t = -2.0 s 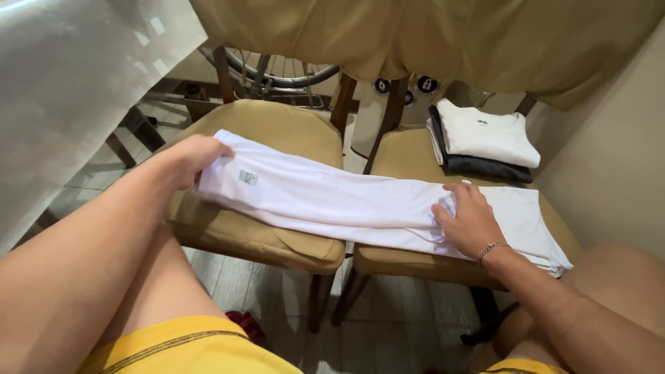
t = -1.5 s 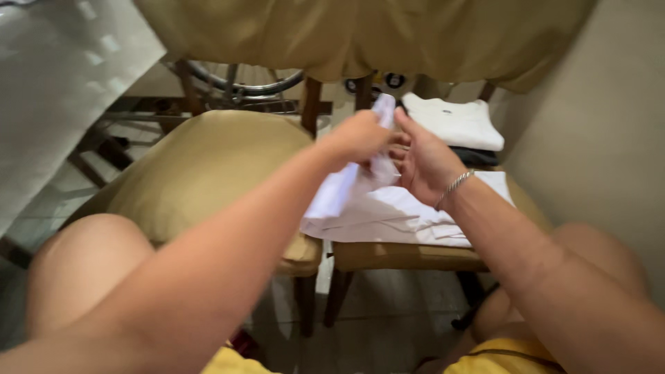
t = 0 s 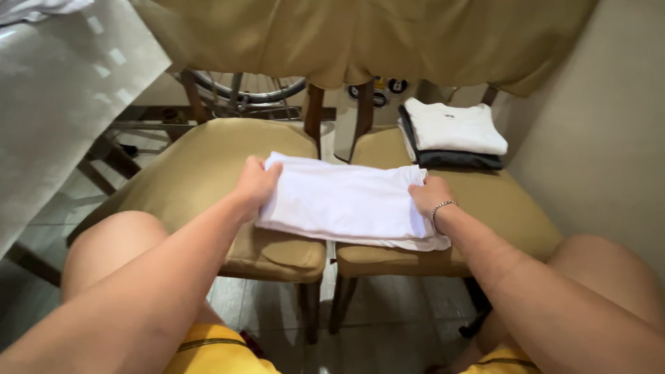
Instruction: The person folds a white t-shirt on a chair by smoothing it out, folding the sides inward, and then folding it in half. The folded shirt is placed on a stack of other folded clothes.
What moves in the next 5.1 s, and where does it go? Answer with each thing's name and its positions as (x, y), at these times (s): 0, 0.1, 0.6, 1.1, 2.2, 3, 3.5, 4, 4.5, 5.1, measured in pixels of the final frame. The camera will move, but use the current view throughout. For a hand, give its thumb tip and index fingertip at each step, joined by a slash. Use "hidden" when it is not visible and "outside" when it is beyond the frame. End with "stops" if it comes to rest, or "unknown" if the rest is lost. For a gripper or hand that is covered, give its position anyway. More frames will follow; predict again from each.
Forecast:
left hand: (280, 165)/(271, 168) (276, 173)/(262, 176) (271, 171)/(279, 173) (270, 157)/(270, 157) (282, 215)/(291, 196) (253, 228)/(254, 226) (274, 163)/(271, 174) (322, 174)/(327, 163) (294, 179)/(275, 161) (326, 193)/(314, 175)
right hand: (412, 189)/(421, 187) (409, 186)/(419, 185) (420, 187)/(432, 194) (402, 179)/(404, 177) (406, 241)/(406, 224) (429, 244)/(429, 240) (367, 195)/(378, 173) (363, 190)/(380, 166) (370, 186)/(388, 166) (361, 191)/(378, 171)

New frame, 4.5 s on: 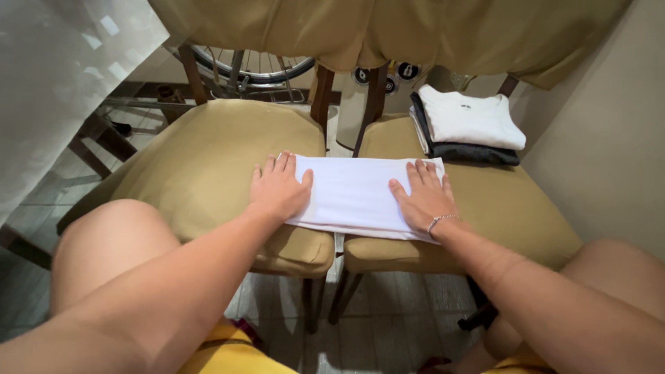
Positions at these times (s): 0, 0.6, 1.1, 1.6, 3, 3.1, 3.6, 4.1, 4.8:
left hand: (309, 172)/(289, 151) (344, 189)/(330, 168) (313, 189)/(310, 165) (280, 227)/(286, 211) (272, 223)/(269, 218) (272, 222)/(268, 218) (287, 201)/(290, 189) (303, 179)/(296, 167) (283, 158)/(282, 158)
right hand: (392, 183)/(411, 162) (382, 188)/(400, 166) (423, 215)/(429, 200) (436, 239)/(438, 228) (459, 235)/(460, 225) (461, 241)/(460, 230) (430, 225)/(436, 213) (408, 208)/(413, 197) (410, 183)/(419, 165)

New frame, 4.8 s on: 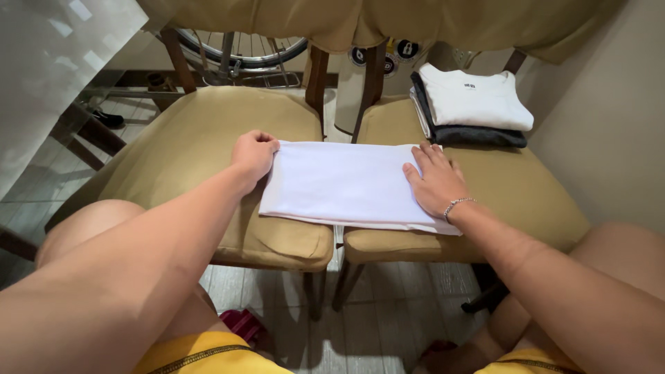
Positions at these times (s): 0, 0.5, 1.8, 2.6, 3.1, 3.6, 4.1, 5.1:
white t-shirt: (353, 186) (377, 186) (363, 191) (366, 197) stops
left hand: (275, 145)/(274, 145) (350, 168)/(341, 155) (277, 222)/(310, 179) (275, 236)/(301, 188) (275, 236)/(317, 197) (336, 197)/(331, 163) (313, 191)/(292, 166) (320, 195)/(301, 169)
right hand: (408, 166)/(418, 147) (395, 166)/(410, 143) (445, 237)/(421, 198) (450, 239)/(437, 206) (469, 231)/(454, 214) (386, 216)/(391, 181) (408, 206)/(423, 174) (399, 197)/(418, 169)

